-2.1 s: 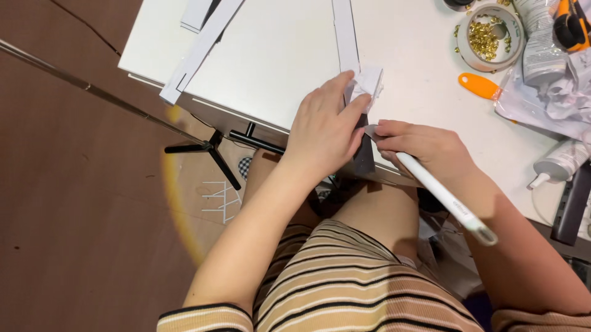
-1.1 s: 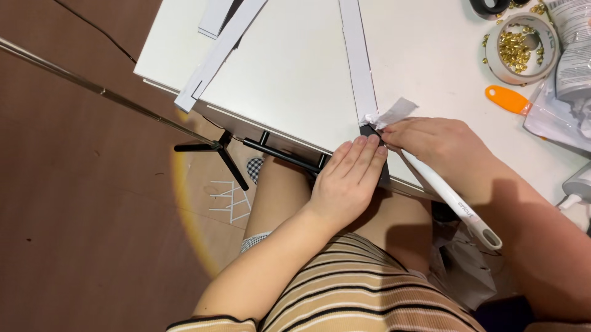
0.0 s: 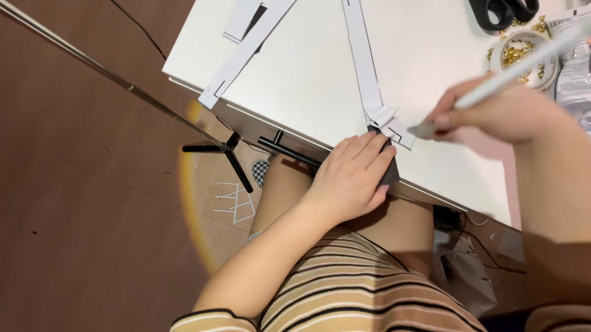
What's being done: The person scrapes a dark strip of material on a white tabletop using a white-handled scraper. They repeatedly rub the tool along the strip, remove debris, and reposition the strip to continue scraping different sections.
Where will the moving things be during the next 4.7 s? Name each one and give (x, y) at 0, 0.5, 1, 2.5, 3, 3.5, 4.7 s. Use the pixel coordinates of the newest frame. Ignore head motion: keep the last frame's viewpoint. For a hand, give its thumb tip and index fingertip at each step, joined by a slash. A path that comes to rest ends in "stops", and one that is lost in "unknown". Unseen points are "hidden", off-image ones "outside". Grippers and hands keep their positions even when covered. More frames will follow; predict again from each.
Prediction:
white-handled scraper: (503, 79) (434, 200) (432, 184) (499, 134) (455, 171) (440, 153) (444, 192)
dark strip with peeling white paper: (369, 90) (371, 83) (371, 89) (374, 90) (371, 79) (370, 77) (373, 89)
left hand: (384, 189)/(392, 149) (374, 117)/(389, 89) (380, 174)/(395, 158) (378, 131)/(391, 104) (399, 140)/(376, 73) (397, 146)/(371, 72) (375, 91)/(378, 74)
right hand: (437, 123)/(431, 124) (399, 161)/(391, 151) (397, 155)/(386, 138) (423, 137)/(414, 127) (410, 147)/(398, 132) (404, 123)/(391, 111) (412, 156)/(396, 148)

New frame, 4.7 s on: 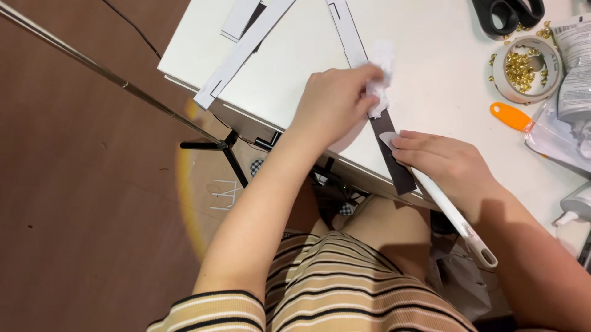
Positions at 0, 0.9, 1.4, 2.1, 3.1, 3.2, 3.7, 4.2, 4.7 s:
white-handled scraper: (443, 201) (432, 169) (468, 49) (459, 189) (457, 184) (452, 180) (478, 135) (447, 151) (433, 163)
dark strip with peeling white paper: (373, 94) (368, 92) (369, 113) (368, 106) stops
left hand: (376, 96)/(379, 79) (393, 162)/(385, 175) (395, 206)/(388, 181) (390, 159)/(362, 89) (391, 162)/(360, 72) stops
right hand: (412, 163)/(395, 155) (397, 142)/(384, 125) (394, 104)/(391, 101) (412, 164)/(393, 152) (411, 159)/(393, 149) (408, 155)/(390, 143) (394, 132)/(388, 124) (389, 133)/(378, 118) (396, 134)/(381, 122)

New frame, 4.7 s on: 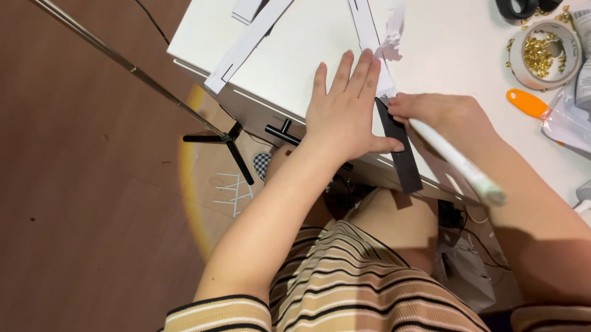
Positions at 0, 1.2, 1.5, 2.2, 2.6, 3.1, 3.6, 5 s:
white-handled scraper: (447, 151) (457, 154) (452, 149) (503, 46) (453, 154) (484, 43) (458, 157) (433, 143)
left hand: (403, 147)/(375, 58) (394, 149)/(405, 125) (398, 151)/(406, 124) (385, 158)/(405, 125) (388, 137)/(403, 128) (381, 136)/(402, 129) (387, 145)/(400, 131) (386, 130)/(395, 126)
right hand: (409, 121)/(394, 110) (421, 124)/(399, 113) (415, 118)/(397, 108) (423, 85)/(423, 85) (424, 122)/(403, 109) (409, 77)/(412, 76) (405, 131)/(396, 119) (405, 117)/(393, 95)

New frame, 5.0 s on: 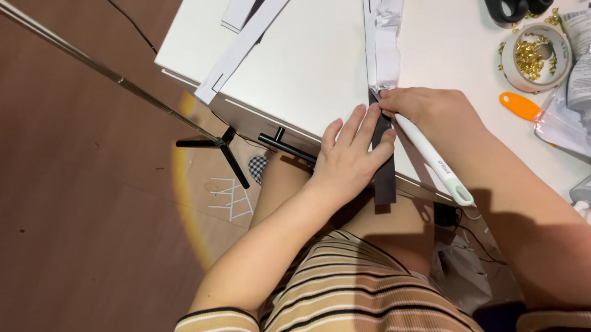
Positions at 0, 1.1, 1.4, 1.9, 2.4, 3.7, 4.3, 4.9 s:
white-handled scraper: (425, 150) (475, 26) (496, 121) (453, 166) (443, 155) (423, 157) (502, 76) (438, 152)
dark strip with peeling white paper: (379, 98) (386, 108) stops
right hand: (396, 124)/(384, 102) (418, 71)/(415, 75) (418, 123)/(409, 116) (414, 131)/(401, 115) (404, 115)/(396, 105) (394, 122)/(382, 107) (422, 92)/(418, 88) (409, 114)/(397, 101)

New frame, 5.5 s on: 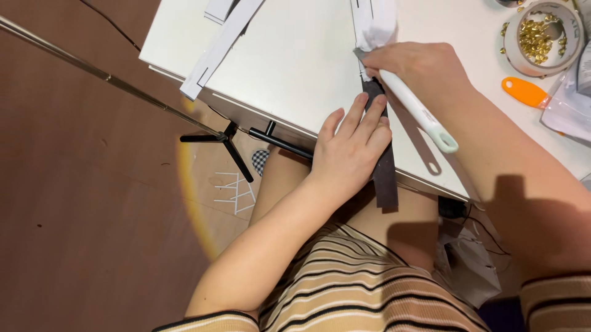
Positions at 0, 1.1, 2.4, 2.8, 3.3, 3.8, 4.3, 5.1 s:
white-handled scraper: (408, 100) (453, 164) (447, 137) (427, 123) (531, 55) (459, 136) (420, 133) (451, 133)
dark strip with peeling white paper: (375, 97) (385, 110) (387, 104) (385, 104) (387, 105) (387, 105) (385, 99) (389, 99)
left hand: (378, 125)/(377, 131) (403, 143)/(399, 142) (398, 138)/(404, 123) (396, 136)/(401, 128) (397, 132)/(393, 127) (395, 115)/(371, 67) (396, 112)/(375, 71) (399, 114)/(379, 74)
right hand: (385, 70)/(371, 63) (415, 128)/(396, 115) (408, 111)/(388, 94) (395, 87)/(379, 76) (424, 74)/(422, 69) (410, 102)/(404, 97) (408, 96)/(392, 80) (419, 102)/(404, 90)

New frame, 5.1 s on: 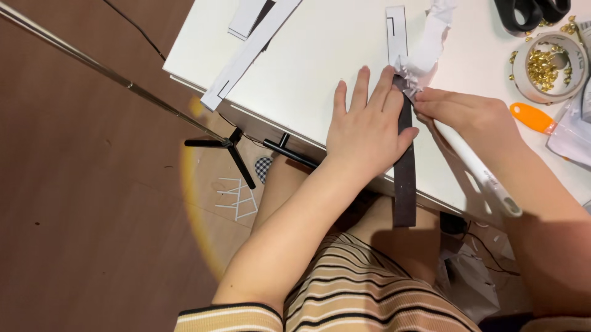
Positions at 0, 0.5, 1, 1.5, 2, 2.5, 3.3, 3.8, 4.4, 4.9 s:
white-handled scraper: (464, 152) (458, 146) (456, 138) (427, 65) (510, 129) (452, 143) (484, 127) (452, 137) (512, 102) (463, 131)
left hand: (412, 131)/(393, 92) (413, 130)/(394, 92) (414, 130)/(393, 89) (413, 137)/(391, 105) (418, 143)/(394, 74) (416, 140)/(400, 103) (417, 139)/(401, 107) (417, 141)/(405, 105) (416, 139)/(409, 89) (416, 138)/(408, 93)
right hand: (432, 121)/(418, 109) (430, 114)/(415, 100) (425, 108)/(411, 92) (419, 49)/(409, 32) (430, 108)/(427, 97) (420, 115)/(407, 99) (423, 97)/(418, 91) (426, 113)/(407, 91) (430, 92)/(424, 83) (436, 102)/(417, 87)

